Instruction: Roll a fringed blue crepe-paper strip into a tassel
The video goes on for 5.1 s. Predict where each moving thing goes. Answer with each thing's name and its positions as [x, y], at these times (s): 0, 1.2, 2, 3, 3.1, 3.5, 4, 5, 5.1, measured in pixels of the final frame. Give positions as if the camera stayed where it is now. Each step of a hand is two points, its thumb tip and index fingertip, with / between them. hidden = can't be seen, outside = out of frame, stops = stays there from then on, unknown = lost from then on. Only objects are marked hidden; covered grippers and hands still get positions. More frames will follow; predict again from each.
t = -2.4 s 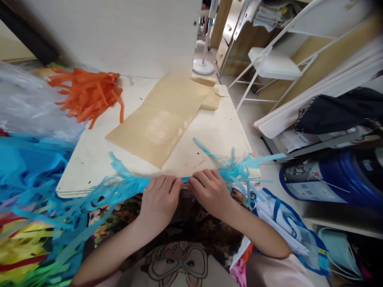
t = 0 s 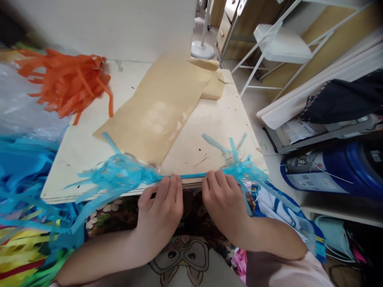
fringed blue crepe-paper strip: [191, 176] [186, 176] [198, 241] outside outside [205, 285] outside [198, 279] [198, 280]
left hand: [175, 190]/[181, 178] [172, 195]/[173, 194] [173, 241]/[187, 231] [206, 262]/[200, 244] [204, 257]/[197, 240] [203, 268]/[190, 241] [207, 270]/[198, 255] [203, 259]/[195, 249] [203, 259]/[195, 249]
right hand: [210, 184]/[207, 186] [211, 185]/[204, 170] [221, 238]/[222, 241] [208, 279]/[206, 259] [207, 270]/[205, 251] [194, 255]/[193, 234] [208, 268]/[208, 252] [201, 261]/[207, 247] [202, 260]/[207, 247]

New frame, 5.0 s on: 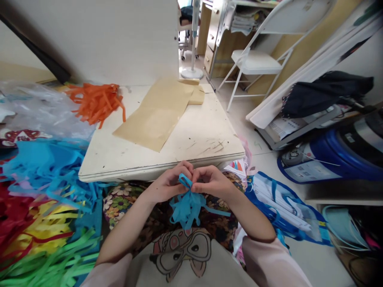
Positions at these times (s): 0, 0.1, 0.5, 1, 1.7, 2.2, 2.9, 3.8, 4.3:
fringed blue crepe-paper strip: [188, 202] [188, 202] [182, 197] [186, 202] [195, 198] [194, 180] [224, 179] [170, 207] [170, 184]
left hand: [190, 188]/[186, 187] [190, 188]/[186, 187] [187, 181]/[185, 182] [188, 186]/[181, 188] [188, 190]/[188, 185] [183, 179]/[185, 179] [176, 187]/[181, 189] [54, 123]/[61, 122] [85, 123]/[80, 121]
right hand: [189, 190]/[194, 187] [189, 190]/[194, 187] [185, 184]/[189, 181] [186, 186]/[189, 184] [191, 187]/[192, 188] [200, 182]/[202, 185] [195, 184]/[197, 185] [163, 202]/[157, 206] [168, 194]/[157, 200]

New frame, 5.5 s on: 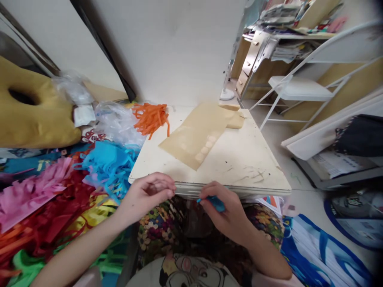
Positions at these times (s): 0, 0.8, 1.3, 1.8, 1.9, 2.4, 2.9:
fringed blue crepe-paper strip: [214, 203] [243, 234] [232, 232] [218, 242] [219, 239] [211, 233] [207, 233]
small clear plastic ring: hidden [206, 224] [208, 223] [208, 216] [207, 208] hidden hidden
left hand: [175, 192]/[172, 187] [208, 226]/[208, 223] [209, 226]/[209, 221] [207, 211]/[210, 207] [207, 207]/[206, 203] [207, 196]/[204, 194] [211, 200]/[210, 187]
right hand: [204, 201]/[201, 201] [217, 230]/[211, 234] [217, 219]/[217, 222] [211, 216]/[215, 214] [211, 211]/[214, 208] [209, 208]/[206, 197] [208, 205]/[208, 202]

